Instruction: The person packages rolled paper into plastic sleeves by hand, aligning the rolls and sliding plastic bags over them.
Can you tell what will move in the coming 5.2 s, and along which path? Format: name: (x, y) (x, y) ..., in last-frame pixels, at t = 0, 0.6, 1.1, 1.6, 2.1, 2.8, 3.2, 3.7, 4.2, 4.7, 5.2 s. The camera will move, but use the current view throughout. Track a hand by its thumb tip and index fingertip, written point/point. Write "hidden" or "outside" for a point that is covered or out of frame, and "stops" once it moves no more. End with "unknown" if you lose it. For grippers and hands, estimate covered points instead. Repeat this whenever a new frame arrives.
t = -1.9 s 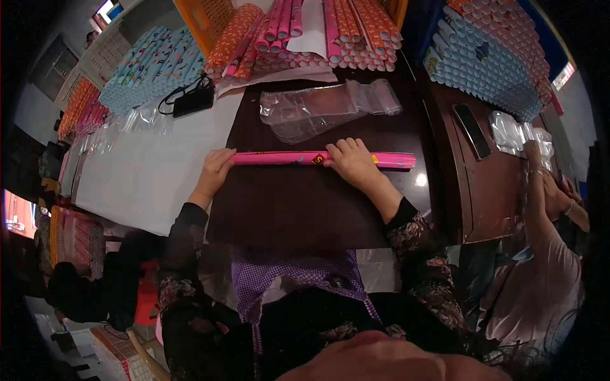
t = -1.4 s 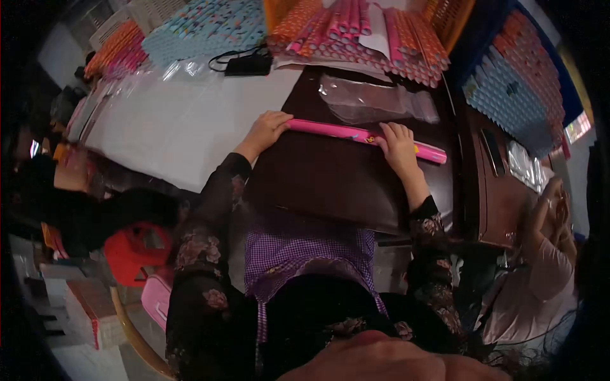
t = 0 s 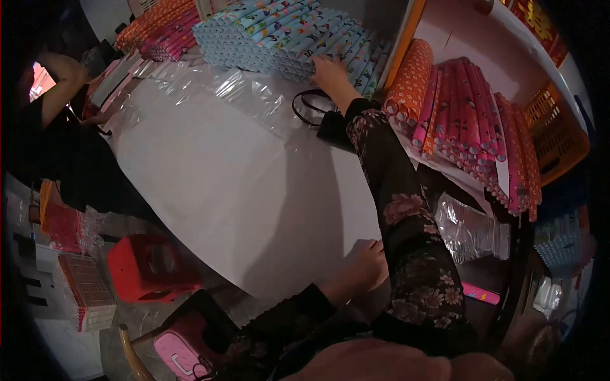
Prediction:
pink wrapping paper roll: (467, 291) (469, 291) (482, 301) (437, 280) (462, 292) (442, 265) (441, 265) (454, 284) (452, 281) (449, 275) (445, 271)
light blue wrapping paper roll: hidden hidden (360, 50) (368, 72) (470, 216) (439, 335) (446, 330) (434, 297) (434, 286) (445, 299) (447, 298)
left hand: (383, 271)/(377, 271) (387, 268)/(382, 267) (394, 268)/(401, 256) (395, 265)/(402, 254) (399, 264)/(406, 252) (388, 251)/(395, 242) (394, 254)/(398, 244) (396, 259)/(405, 251) (393, 257)/(399, 249) (394, 265)/(398, 249) (389, 264)/(398, 247)
right hand: (314, 78)/(316, 62) (322, 71)/(320, 66) (344, 76)/(355, 74) (372, 118)/(372, 125) (464, 312)/(457, 298) (461, 369)/(455, 356) (465, 359)/(462, 342) (471, 337)/(475, 323) (475, 323)/(478, 313) stops

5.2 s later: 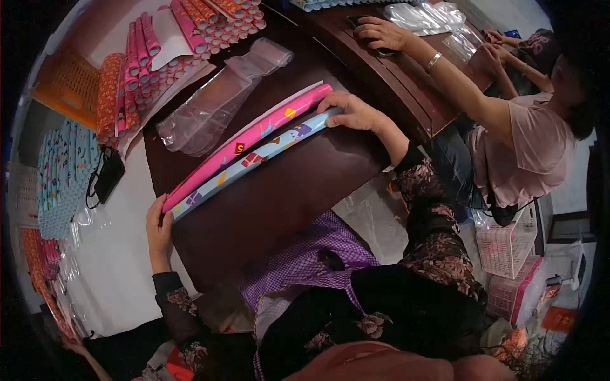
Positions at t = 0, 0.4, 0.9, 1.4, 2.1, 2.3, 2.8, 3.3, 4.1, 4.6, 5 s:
pink wrapping paper roll: (238, 145) (239, 144) (239, 143) (239, 143) (240, 143) (239, 143) (238, 144) (224, 152) (217, 154) stops
light blue wrapping paper roll: (248, 162) (247, 159) (247, 157) (247, 156) (247, 156) (246, 157) (248, 155) (233, 166) (224, 165) (226, 167) (229, 165)
left hand: (169, 212)/(165, 196) (168, 213)/(165, 197) (168, 212)/(165, 197) (168, 212)/(165, 197) (168, 213)/(164, 197) (168, 213)/(165, 197) (169, 212)/(165, 197) (167, 212)/(163, 196) (174, 216)/(163, 197) (181, 220)/(165, 198) (180, 220)/(166, 198)
right hand: (330, 125)/(320, 113) (324, 122)/(314, 107) (313, 128)/(295, 110) (308, 129)/(290, 112) (308, 127)/(292, 112) (308, 128)/(291, 113) (305, 127)/(290, 114) (243, 173)/(218, 163) (223, 181)/(204, 175) stops

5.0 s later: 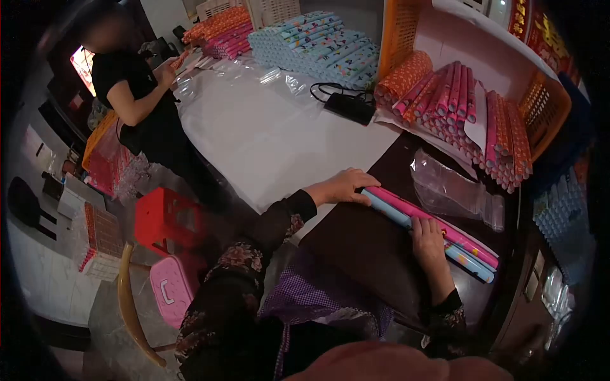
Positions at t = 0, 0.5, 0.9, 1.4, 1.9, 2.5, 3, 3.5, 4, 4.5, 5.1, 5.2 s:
pink wrapping paper roll: (434, 220) (438, 220) (442, 225) (442, 229) (485, 252) (440, 224) (468, 245) (437, 225) (438, 224) (433, 222) (438, 226) (439, 225)
light blue wrapping paper roll: (431, 235) (433, 234) (433, 233) (432, 234) (432, 235) (432, 235) (479, 265) (437, 239) (433, 235) (429, 233) (436, 238) (436, 238)
left hand: (369, 206)/(380, 186) (371, 204)/(379, 186) (371, 203)/(378, 186) (370, 204)/(378, 186) (369, 201)/(377, 184) (370, 201)/(378, 185) (372, 207)/(380, 187) (370, 202)/(378, 185) (372, 200)/(383, 184) (371, 182)/(376, 171) (384, 196)/(384, 188) (384, 196)/(385, 188)
right hand: (418, 232)/(416, 216) (410, 231)/(417, 207) (401, 228)/(413, 196) (402, 228)/(412, 199) (410, 362)/(328, 231) outside outside (395, 210)/(398, 186) (381, 213)/(391, 188) stops

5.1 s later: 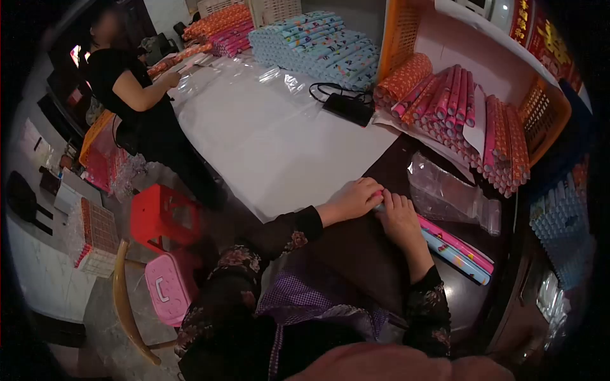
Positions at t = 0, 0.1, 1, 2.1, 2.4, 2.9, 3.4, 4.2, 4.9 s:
orange wrapping paper roll: hidden hidden hidden hidden hidden hidden (515, 140) (511, 196) (443, 250)
left hand: (380, 198)/(381, 190) (380, 198)/(381, 190) (380, 206)/(388, 187) (381, 208)/(386, 188) (380, 208)/(388, 189) (376, 208)/(386, 192) (376, 210)/(386, 192) (375, 207)/(385, 191) (375, 204)/(386, 191)
right hand: (381, 215)/(386, 191) (381, 214)/(387, 191) (383, 213)/(394, 193) (434, 249)/(450, 234) (437, 251)/(453, 234) (509, 163)/(520, 159) (510, 166)/(511, 171) (505, 240)/(496, 243) (463, 328)/(463, 315)

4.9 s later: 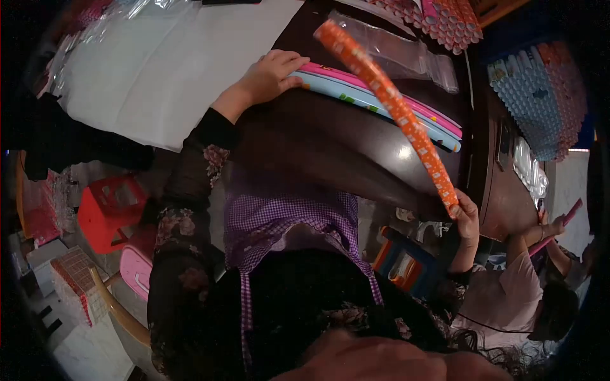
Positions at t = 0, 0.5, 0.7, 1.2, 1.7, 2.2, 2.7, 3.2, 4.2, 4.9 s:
pink wrapping paper roll: (398, 98) (387, 93) (386, 92) (388, 94) (385, 95) (403, 100) (395, 97) stops
light blue wrapping paper roll: (383, 105) (382, 106) (381, 106) (386, 109) (381, 110) (397, 115) (389, 111) (390, 110) (392, 107) (395, 108)
orange wrapping paper roll: (402, 116) (372, 137) (373, 130) (399, 133) (421, 179) (404, 198) (379, 140) (386, 125) (389, 124) (392, 124)
left hand: (298, 80)/(307, 60) (297, 72)/(305, 60) (298, 71)/(306, 61) (299, 78)/(305, 61) (303, 88)/(310, 63) (316, 86)/(325, 63) (319, 82)/(325, 59) (319, 86)/(325, 61) (317, 104)/(322, 62) (312, 75)/(311, 45)
right hand: (455, 207)/(449, 190) (445, 191)/(445, 178) (446, 182)/(446, 168) (450, 218)/(450, 206) (382, 239)/(379, 231) (351, 213)/(342, 205) (325, 117)/(315, 120) (347, 118)/(351, 115) (359, 118)/(358, 103) (312, 113)/(327, 64)

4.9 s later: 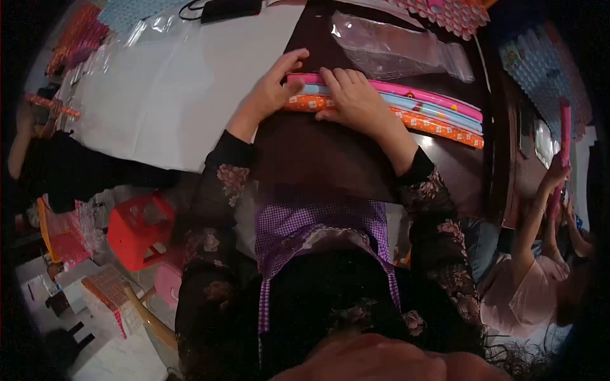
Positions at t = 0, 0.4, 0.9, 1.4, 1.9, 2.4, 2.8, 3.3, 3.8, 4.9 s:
pink wrapping paper roll: (393, 89) (388, 89) (393, 93) (400, 93) (407, 94) (401, 93) stops
light blue wrapping paper roll: (393, 101) (388, 103) (392, 104) (397, 105) (404, 106) (398, 105) stops
clear plastic sleeve: (405, 44) (405, 44) (405, 44) (411, 49) (405, 45) (400, 40) (393, 14) outside outside (360, 47)
left hand: (309, 84)/(305, 56) (287, 57)/(300, 45) (310, 65)/(306, 70) (342, 15)/(322, 17) (320, 33)/(312, 35) (315, 13)/(307, 16) outside outside unknown
right hand: (317, 118)/(322, 71) (312, 117)/(313, 69) (313, 113)/(309, 73) (314, 115)/(317, 77) (310, 116)/(319, 81) (312, 117)/(316, 77) (312, 116)/(316, 77) (314, 117)/(318, 81) (316, 116)/(318, 82) (317, 113)/(310, 75)

